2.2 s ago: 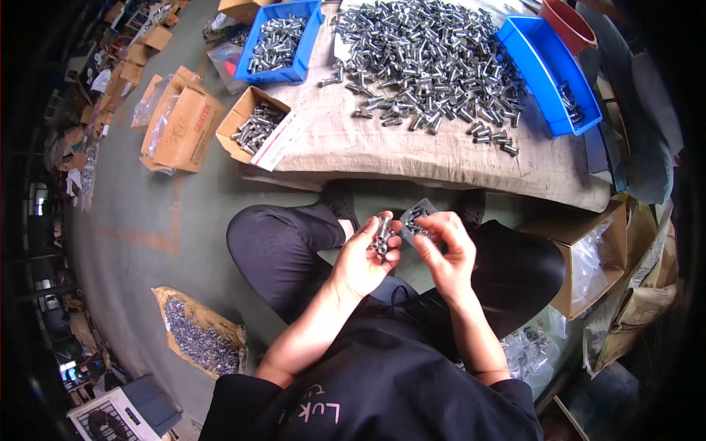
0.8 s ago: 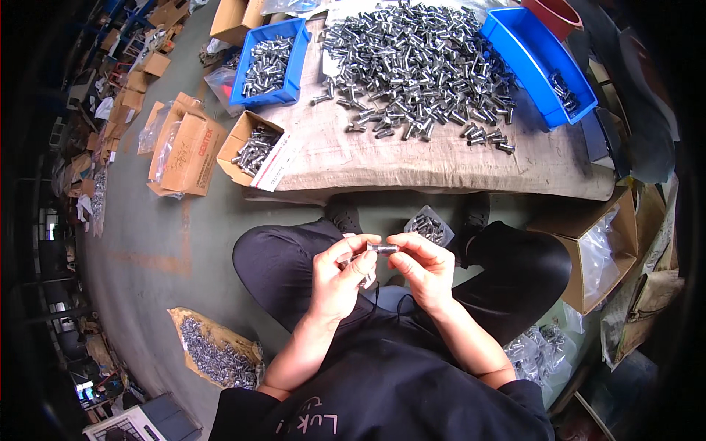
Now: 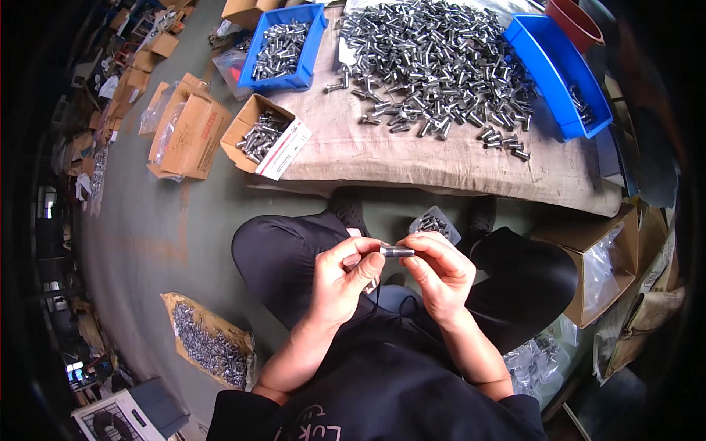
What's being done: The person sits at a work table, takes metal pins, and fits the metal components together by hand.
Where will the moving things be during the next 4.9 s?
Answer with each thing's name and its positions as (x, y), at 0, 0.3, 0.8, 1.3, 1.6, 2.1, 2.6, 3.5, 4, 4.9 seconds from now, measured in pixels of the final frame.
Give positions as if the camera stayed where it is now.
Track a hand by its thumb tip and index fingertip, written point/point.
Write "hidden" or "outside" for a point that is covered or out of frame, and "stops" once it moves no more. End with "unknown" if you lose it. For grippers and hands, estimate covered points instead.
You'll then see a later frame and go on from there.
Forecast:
handful of metal pins: (386, 255) (374, 261) (367, 263) (352, 274) (350, 273) (387, 266) (384, 262) (374, 262) (398, 243) (395, 247)
left hand: (377, 255)/(383, 247) (377, 267)/(375, 242) (372, 270)/(367, 248) (363, 275)/(356, 255) (357, 272)/(350, 256) (381, 258)/(390, 261) (378, 241)/(384, 236) (379, 247)/(385, 242) (389, 244)/(389, 220) (394, 251)/(391, 227)
right hand: (405, 261)/(406, 242) (402, 263)/(403, 241) (398, 261)/(395, 240) (383, 271)/(382, 250) (378, 264)/(376, 242) (400, 262)/(400, 252) (407, 240)/(404, 237) (401, 250)/(395, 241) (415, 250)/(412, 228) (415, 253)/(415, 233)

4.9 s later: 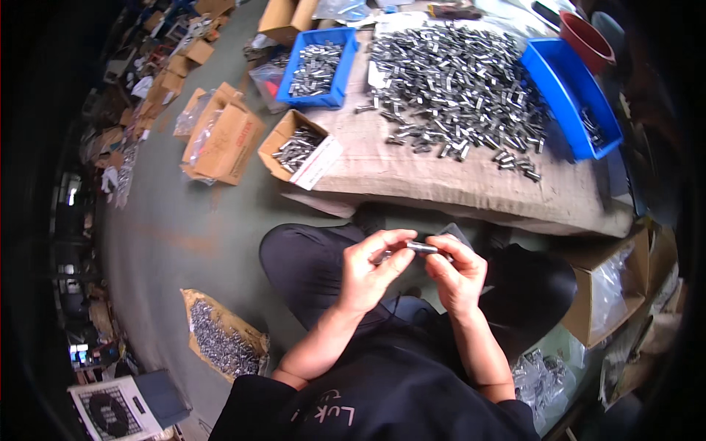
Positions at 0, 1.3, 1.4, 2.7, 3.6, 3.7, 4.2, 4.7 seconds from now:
handful of metal pins: (413, 250) (399, 246) (401, 244) (418, 273) (410, 250) (410, 249) (409, 248) (398, 262)
left hand: (411, 253)/(410, 232) (387, 237)/(396, 235) (390, 237)/(399, 234) (371, 231)/(372, 220) (400, 251)/(399, 234) (400, 252)/(399, 234) (401, 253)/(399, 237) (380, 237)/(390, 221)
right hand: (429, 257)/(431, 240) (407, 249)/(409, 238) (410, 248)/(411, 237) (427, 243)/(416, 243) (422, 256)/(421, 241) (423, 253)/(423, 239) (423, 251)/(421, 237) (393, 268)/(397, 247)

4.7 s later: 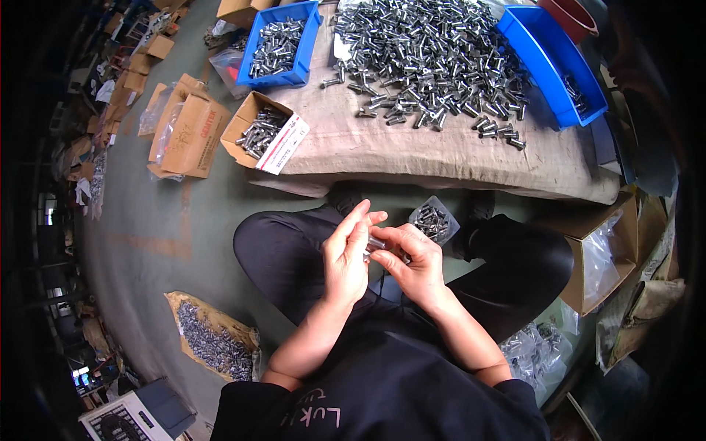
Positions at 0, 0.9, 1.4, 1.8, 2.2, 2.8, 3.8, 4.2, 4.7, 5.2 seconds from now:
handful of metal pins: (381, 246) (391, 243) (389, 243) (411, 251) (394, 264) (394, 260) (393, 241) (396, 240) (407, 252) (411, 245)
left hand: (359, 220)/(367, 202) (380, 247)/(377, 225) (383, 247)/(381, 231) (401, 271)/(365, 195) (378, 269)/(378, 199) (370, 225)/(381, 207) (379, 239)/(375, 217) (385, 247)/(372, 208) (369, 236)/(373, 188) (376, 234)/(385, 233)
right hand: (376, 253)/(377, 230) (400, 247)/(400, 232) (399, 248)/(399, 232) (429, 234)/(417, 236) (382, 276)/(368, 254) (389, 268)/(384, 251) (396, 249)/(396, 232) (403, 245)/(400, 229) (386, 253)/(380, 243) (394, 248)/(397, 233)

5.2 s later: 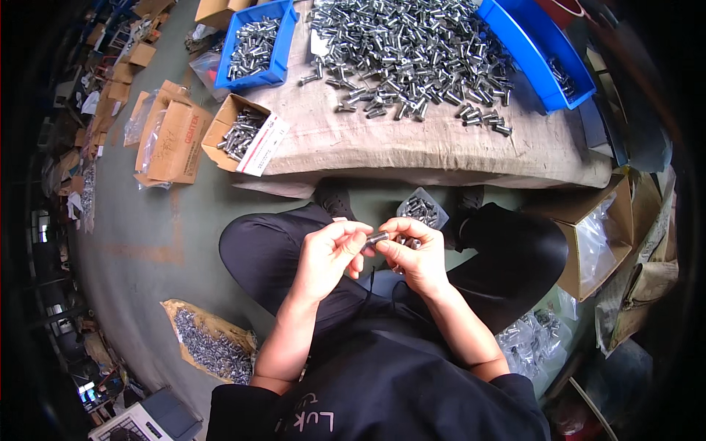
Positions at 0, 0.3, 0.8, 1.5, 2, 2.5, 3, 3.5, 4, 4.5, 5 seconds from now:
handful of metal pins: (397, 240) (396, 239) (398, 241) (421, 260) hidden hidden hidden hidden hidden hidden hidden
handful of metal pins: hidden hidden hidden hidden hidden hidden hidden (409, 98) (403, 92) (379, 70) (377, 58)
left hand: (360, 232)/(370, 229) (367, 239)/(364, 224) (368, 242)/(363, 225) (403, 256)/(399, 235) (402, 225)/(401, 211) (410, 117)/(400, 89) (426, 96)/(419, 74) (421, 101)/(414, 87) (418, 95)/(411, 85) (378, 53)/(383, 61) (357, 52)/(360, 46)
right hand: (380, 244)/(382, 229) (386, 241)/(383, 228) (386, 244)/(386, 230) (422, 242)/(416, 240) (418, 219)/(419, 210) (432, 223)/(427, 212) (421, 227)/(416, 217) stops

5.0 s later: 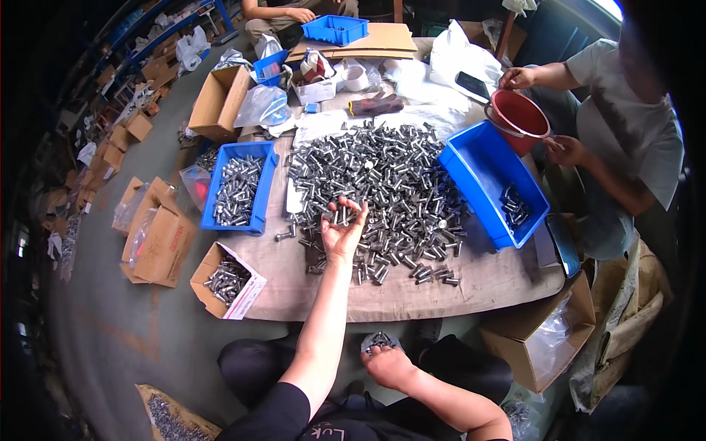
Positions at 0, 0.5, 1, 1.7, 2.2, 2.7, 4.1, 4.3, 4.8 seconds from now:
handful of metal pins: (343, 216) (328, 266) (330, 345) (324, 388) (332, 395) (325, 399) (329, 386) (274, 385) (267, 375)
left hand: (326, 209)/(329, 204) (316, 245)/(328, 243) (312, 329)/(329, 323) (311, 374)/(331, 365) (319, 383)/(336, 374) (310, 380)/(326, 375) (326, 383)/(325, 374) (259, 364)/(271, 361) (247, 358)/(269, 357)
right hand: (374, 364)/(371, 356) (373, 338)/(375, 324) (356, 339)/(351, 336) (342, 384)/(345, 368) (335, 397)/(341, 378) (362, 380)/(356, 375) (330, 389)/(329, 378) (346, 372)/(344, 366) (354, 367)/(351, 364)

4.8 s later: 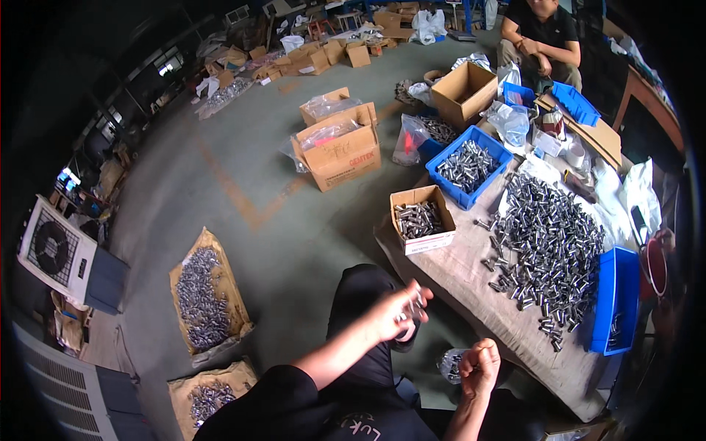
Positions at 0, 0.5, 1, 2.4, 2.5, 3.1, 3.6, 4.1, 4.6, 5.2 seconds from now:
handful of metal pins: (413, 308) (460, 351) (453, 359) (473, 367) (473, 368) (461, 361) (473, 366) (463, 362) (456, 354) (441, 358)
left hand: (412, 282)/(427, 295) (462, 323)/(458, 342) (451, 335)/(455, 350) (443, 334)/(452, 344) (444, 333)/(454, 346) (457, 338)/(465, 347) (450, 345)/(471, 317) (444, 351)/(478, 323) (452, 332)/(472, 346) (450, 338)/(458, 347)
right hand: (487, 348)/(483, 345) (459, 351)/(472, 338) (460, 353)/(465, 348) (482, 362)/(476, 356) (482, 363)/(476, 357) (451, 358)/(457, 350) (460, 363)/(467, 355) (448, 358)/(459, 348) (456, 351)/(465, 348) (482, 347)/(483, 341)

